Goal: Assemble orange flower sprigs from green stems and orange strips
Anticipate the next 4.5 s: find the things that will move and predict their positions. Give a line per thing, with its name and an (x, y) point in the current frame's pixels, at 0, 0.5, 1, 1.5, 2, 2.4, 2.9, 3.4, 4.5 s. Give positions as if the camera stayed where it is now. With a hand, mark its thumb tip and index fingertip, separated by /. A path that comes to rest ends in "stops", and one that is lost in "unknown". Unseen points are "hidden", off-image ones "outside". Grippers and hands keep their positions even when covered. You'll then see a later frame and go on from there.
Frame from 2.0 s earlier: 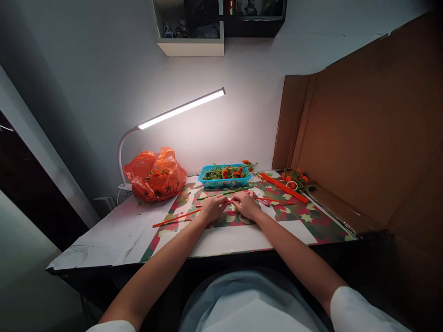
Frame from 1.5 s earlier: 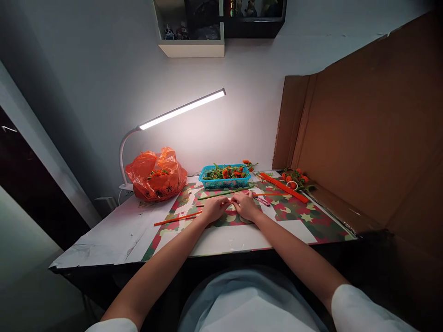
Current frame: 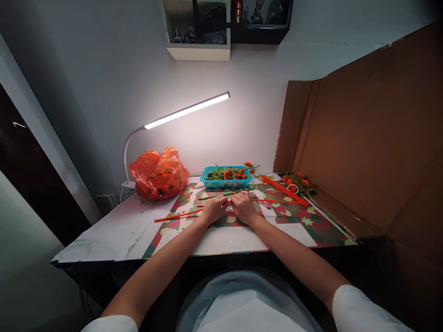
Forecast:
long thin orange strip: (229, 199) (230, 200) (234, 206) (235, 207) (233, 205) stops
right hand: (232, 202)/(231, 205) (247, 186)/(249, 194) (245, 184)/(249, 194) (244, 184)/(247, 196) (232, 204)/(233, 203) stops

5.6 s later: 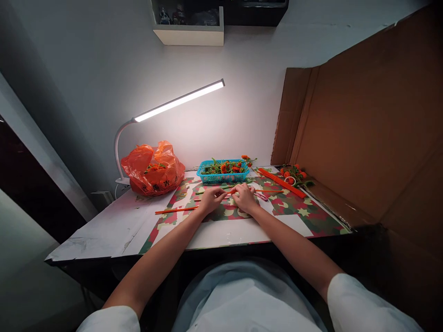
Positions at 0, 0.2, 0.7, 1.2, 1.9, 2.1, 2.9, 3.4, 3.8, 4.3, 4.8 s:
long thin orange strip: (228, 193) (229, 194) (229, 197) (229, 197) (229, 197) (230, 197) (230, 183) (264, 199) stops
thin wooden stick: (214, 199) (214, 199) (214, 199) (214, 199) (214, 199) (214, 199) (214, 199) (214, 199) (217, 199) (220, 188) (219, 186)
left hand: (227, 196)/(226, 199) (227, 196)/(227, 199) (228, 197)/(226, 200) (227, 200)/(228, 201) (229, 202)/(227, 203) (228, 199)/(226, 203) (200, 184)/(198, 191) (211, 188)/(216, 192) (207, 199)/(206, 200) (216, 193)/(212, 193) (217, 190)/(214, 193)
right hand: (234, 194)/(231, 195) (233, 194)/(231, 194) (230, 196)/(230, 200) (231, 197)/(231, 200) (232, 198)/(232, 203) (231, 197)/(232, 202) (262, 182)/(256, 181) (231, 194)/(227, 196) (234, 192)/(232, 196) (232, 195)/(231, 200) (232, 196)/(231, 200)

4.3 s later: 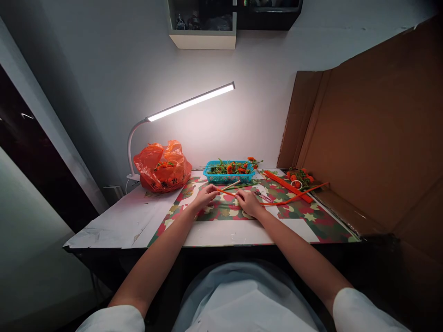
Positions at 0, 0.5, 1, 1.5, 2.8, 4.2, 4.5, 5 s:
long thin orange strip: (271, 204) (271, 204) (271, 204) (271, 204) (274, 193) (264, 171) stops
thin wooden stick: (226, 188) (225, 186) (225, 184) (224, 185) (233, 207) (230, 195) stops
left hand: (221, 192)/(218, 192) (222, 189)/(220, 192) (222, 189)/(220, 191) (222, 189)/(220, 191) (230, 205)/(226, 204) (226, 195)/(229, 195) (229, 198)/(232, 201) (227, 197)/(227, 201)
right hand: (237, 196)/(236, 200) (237, 196)/(236, 200) (238, 196)/(236, 199) (236, 196)/(236, 201) (236, 190)/(235, 193) (237, 182)/(236, 187) (232, 182)/(232, 189) (231, 186)/(230, 190)

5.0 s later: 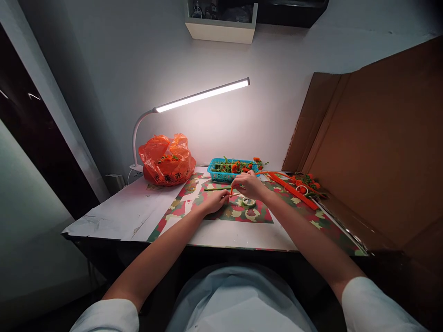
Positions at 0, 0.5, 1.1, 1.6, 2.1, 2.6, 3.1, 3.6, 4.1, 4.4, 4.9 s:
long thin orange strip: (269, 172) (271, 189) (290, 216) (291, 217) (290, 217) (287, 206) (286, 202) (286, 202) (287, 202) (287, 201) (287, 196)
thin wooden stick: (233, 196) (230, 184) (233, 186) (234, 194) (236, 207) (232, 206) (230, 190) (233, 188) (236, 205) (234, 207) (231, 197)
left hand: (229, 197)/(229, 201) (224, 189)/(224, 193) (231, 191)/(229, 198) (230, 199)/(226, 201) (230, 206)/(227, 210) (229, 199)/(226, 204) (229, 192)/(223, 199) (231, 188)/(225, 197) (234, 202)/(224, 207) (233, 203)/(223, 208) (233, 198)/(224, 206)
right hand: (235, 186)/(233, 190) (230, 188)/(235, 197) (231, 195)/(232, 202) (231, 200)/(230, 200) (230, 204)/(233, 207) (229, 195)/(230, 200) (230, 194)/(228, 196) (229, 193)/(228, 194) (231, 204)/(234, 204) (230, 202)/(233, 204) (230, 194)/(233, 199)

